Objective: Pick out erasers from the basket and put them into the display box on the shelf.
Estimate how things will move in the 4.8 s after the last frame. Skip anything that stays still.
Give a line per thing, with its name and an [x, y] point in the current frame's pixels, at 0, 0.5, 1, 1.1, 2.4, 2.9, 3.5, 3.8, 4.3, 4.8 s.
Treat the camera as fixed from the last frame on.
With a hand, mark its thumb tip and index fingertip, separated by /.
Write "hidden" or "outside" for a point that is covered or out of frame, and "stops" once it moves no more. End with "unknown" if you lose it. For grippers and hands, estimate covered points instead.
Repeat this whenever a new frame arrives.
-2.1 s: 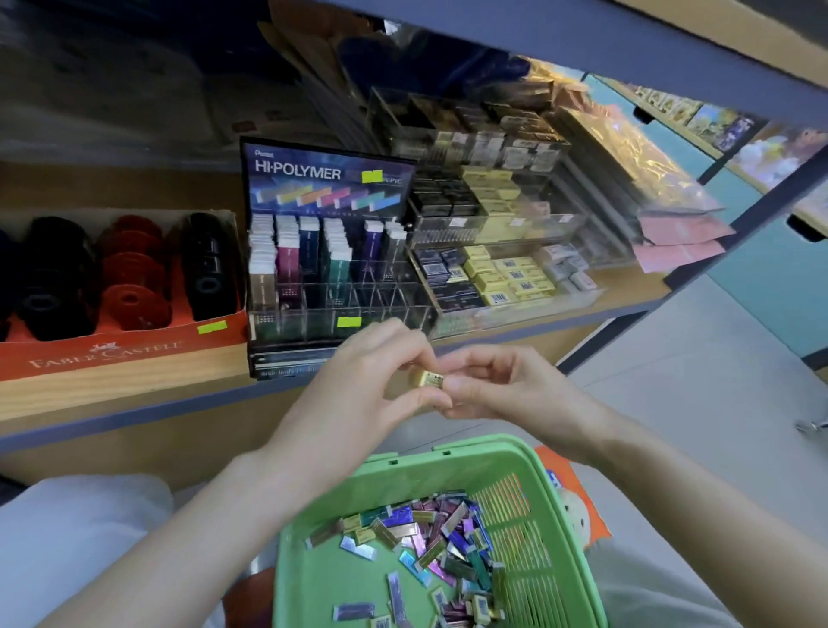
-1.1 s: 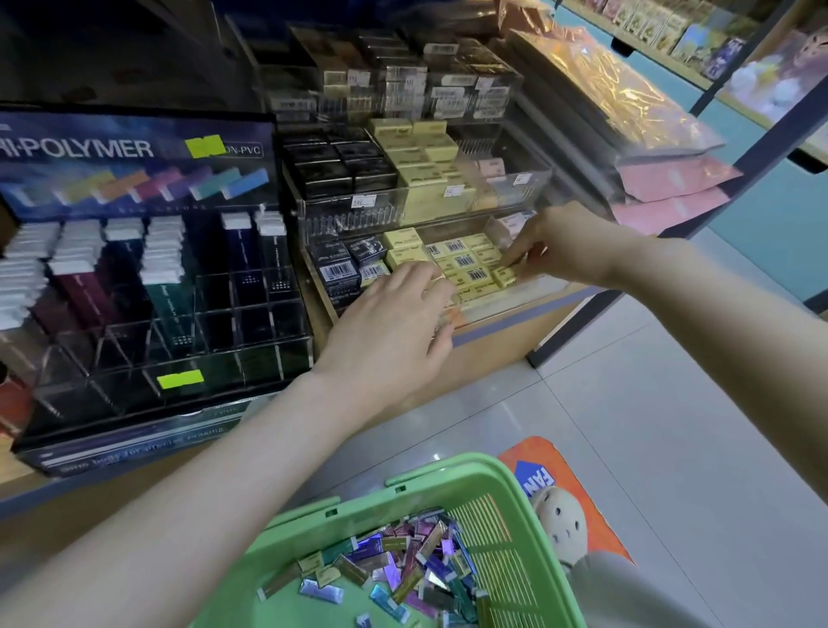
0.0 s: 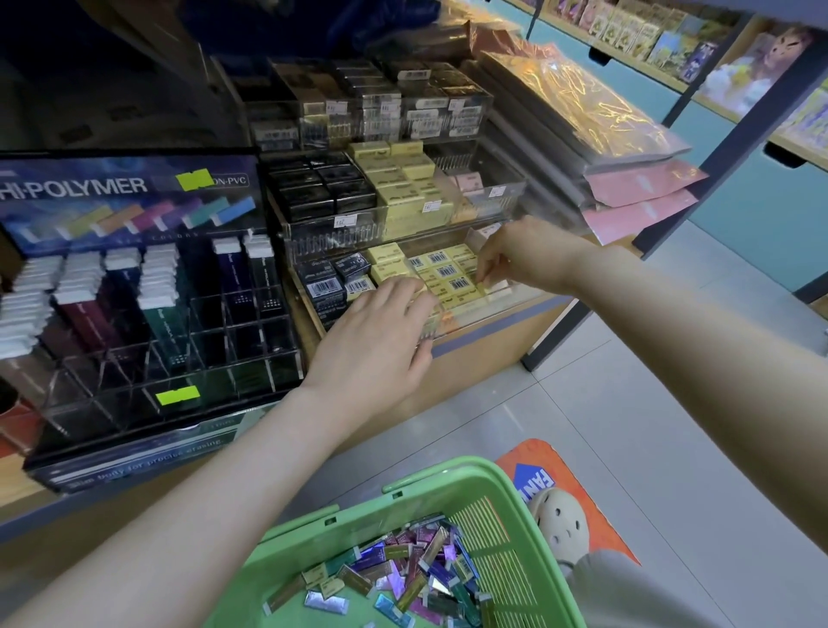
bunch of assorted erasers: hidden hidden hidden hidden [394, 617] [355, 611] [361, 627] outside outside [358, 625]
left hand: [421, 344]/[423, 309] [417, 341]/[423, 305] [394, 615]/[410, 598] [387, 619]/[397, 578] [391, 597]/[406, 590] [369, 566]/[368, 570] [378, 582]/[376, 586] [368, 596]/[365, 609] [375, 602]/[381, 614] [377, 592]/[370, 593]
right hand: [489, 273]/[478, 279] [506, 310]/[497, 285] [465, 582]/[457, 555] [458, 592]/[449, 556] [410, 578]/[419, 578] [408, 603]/[398, 589] outside outside outside/[391, 619] outside/[474, 616]

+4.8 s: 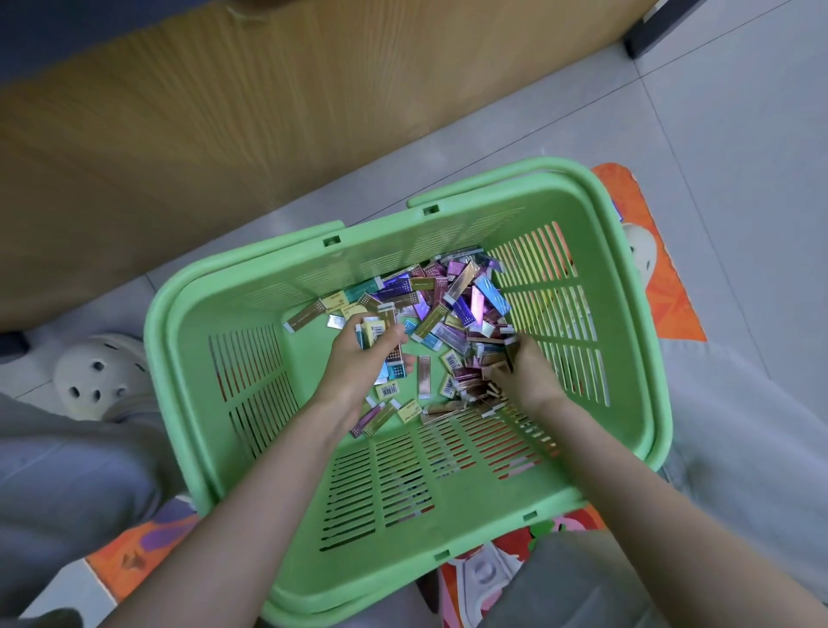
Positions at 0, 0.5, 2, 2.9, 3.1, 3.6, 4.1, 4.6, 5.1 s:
bunch of assorted erasers: [382, 350] [381, 353] [74, 382] hidden hidden hidden hidden hidden hidden
left hand: [402, 323]/[393, 323] [408, 327]/[399, 321] [92, 326]/[160, 271] unknown
right hand: [485, 368]/[505, 344] [482, 376]/[495, 340] [63, 305]/[52, 285] unknown

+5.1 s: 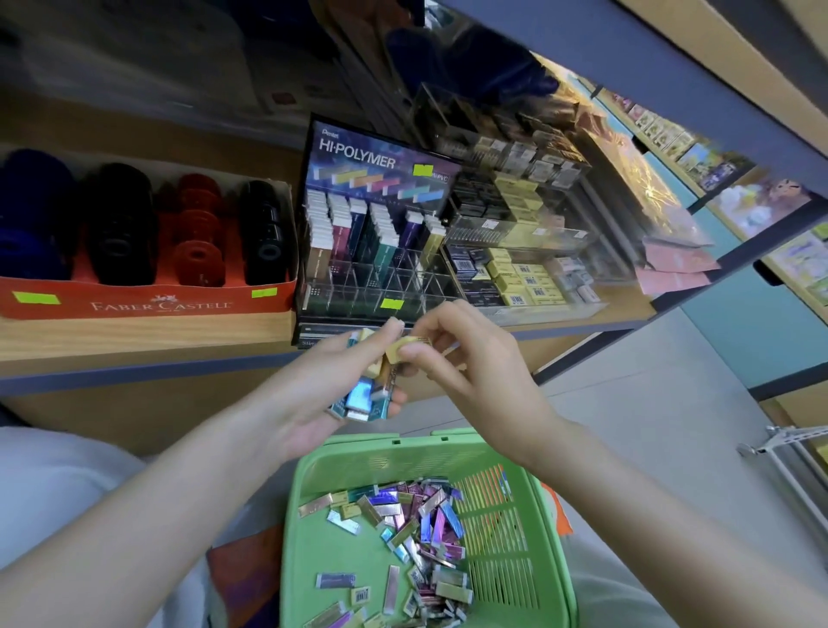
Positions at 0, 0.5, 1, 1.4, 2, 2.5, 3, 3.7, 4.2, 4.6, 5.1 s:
bunch of assorted erasers: [365, 385] [430, 364] [464, 360] [470, 358] [464, 360] [453, 369] [360, 337] [344, 332] [342, 331] [343, 329] [351, 315]
small yellow eraser: [405, 348] [538, 282] hidden hidden hidden hidden hidden hidden hidden hidden hidden
slim copper eraser: hidden [444, 356] [481, 346] [485, 351] [482, 353] [498, 345] [454, 243] [439, 235] [437, 244] stops
slim teal eraser: hidden hidden hidden hidden [471, 383] [465, 383] [373, 349] [358, 346] [354, 344] [358, 343] [376, 317]
small yellow eraser: [390, 332] [432, 339] [468, 346] [474, 336] [470, 338] [466, 347] [378, 306] [361, 301] [360, 301] [358, 299] [352, 281]
slim blue eraser: hidden hidden hidden hidden [453, 371] [445, 382] [350, 349] [334, 346] [332, 344] [332, 343] [353, 329]
left hand: [407, 322]/[417, 350] [462, 310]/[459, 331] [484, 325]/[489, 334] [492, 325]/[486, 336] [480, 331]/[486, 342] [481, 340]/[478, 342] [392, 295]/[391, 297] [373, 289]/[375, 295] [372, 289]/[374, 294] [365, 293]/[371, 291] [361, 273]/[364, 268]
right hand: [399, 343]/[414, 346] [528, 277]/[523, 285] [529, 278]/[522, 265] [526, 271]/[516, 261] [520, 302]/[514, 315] [508, 329]/[503, 327] [472, 232]/[475, 229] [453, 216]/[446, 208] [455, 229]/[449, 225] [442, 233]/[439, 231] [384, 309]/[396, 334]

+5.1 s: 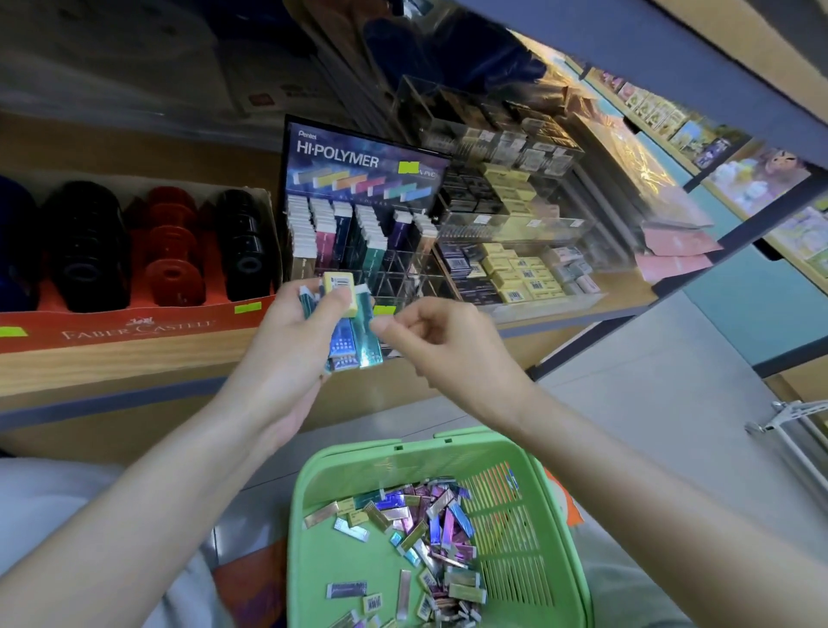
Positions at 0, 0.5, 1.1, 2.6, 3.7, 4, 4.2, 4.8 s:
bunch of assorted erasers: [340, 326] [315, 330] [286, 321] hidden hidden hidden hidden hidden
slim teal eraser: [366, 328] [402, 299] [384, 252] [375, 264] stops
small yellow eraser: [339, 290] [331, 284] [313, 279] [543, 276] hidden hidden hidden hidden
slim blue eraser: [343, 341] [318, 338] [288, 332] [454, 343] [478, 334] [486, 327] [475, 321] [361, 219]
slim teal eraser: hidden hidden hidden [435, 322] [445, 334] [440, 327] [421, 328] [266, 295]
left hand: [347, 282]/[351, 276] [336, 277]/[345, 270] [312, 276]/[326, 248] [465, 324]/[469, 327] [472, 339]/[484, 332] [476, 325]/[482, 329] [458, 321]/[458, 335] [291, 302]/[315, 281]
right hand: [374, 318]/[389, 344] [397, 313]/[400, 305] [389, 248]/[395, 234] [541, 274]/[540, 264] [529, 263]/[522, 266] [500, 303]/[490, 323] [491, 299]/[484, 317] [377, 199]/[379, 207]

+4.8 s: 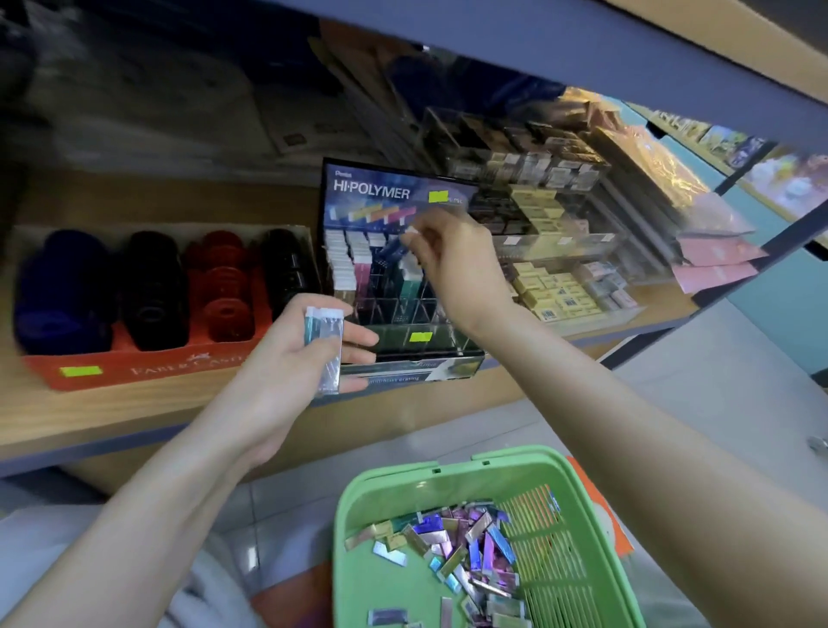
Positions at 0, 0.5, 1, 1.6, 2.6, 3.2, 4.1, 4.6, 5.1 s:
slim grey eraser: [329, 350] [320, 332] [341, 325] [463, 270] [456, 247] [419, 247] [429, 255] stops
slim teal eraser: [310, 329] [304, 319] [309, 322] [357, 333] [376, 319] [373, 321] [418, 306] [426, 281] [424, 293]
left hand: [333, 334]/[355, 313] [320, 308]/[339, 296] [342, 302]/[345, 315] [376, 306]/[377, 340] [379, 310]/[390, 308] [376, 310]/[384, 305] [393, 304]/[404, 280] [390, 359]/[393, 322] [391, 357]/[393, 322]
right hand: [410, 230]/[412, 237] [386, 243]/[377, 240] [355, 255]/[353, 279] [487, 256]/[486, 254] [474, 228]/[467, 222] [421, 240]/[412, 229] [432, 328]/[428, 319] [443, 272]/[437, 264] [436, 266]/[418, 266]

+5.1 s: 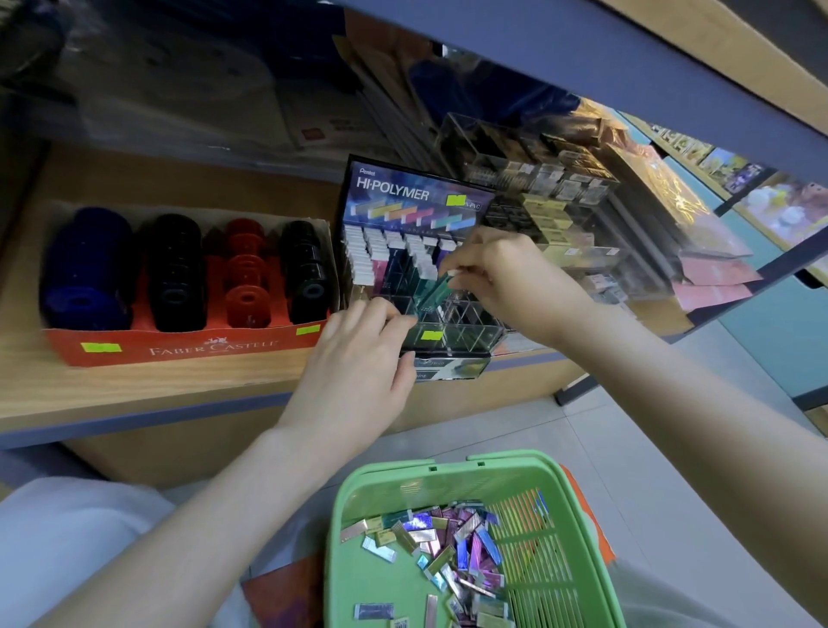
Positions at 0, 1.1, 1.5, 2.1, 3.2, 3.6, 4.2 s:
slim teal eraser: [433, 294] [399, 281] hidden hidden hidden hidden hidden
bunch of purple, pink and blue erasers: hidden hidden [481, 541] [465, 545] [433, 551] [405, 549] [399, 540]
left hand: [404, 353]/[407, 319] [380, 498]/[387, 471] [407, 471]/[395, 464] [430, 496]/[441, 481] [449, 537]/[453, 538] [418, 532]/[417, 531] [419, 534]/[410, 537]
right hand: [453, 267]/[435, 267] [497, 548]/[494, 518] [472, 558]/[489, 526] [462, 558]/[470, 551] [447, 530]/[445, 517] [446, 557]/[473, 526] [446, 547]/[446, 551]

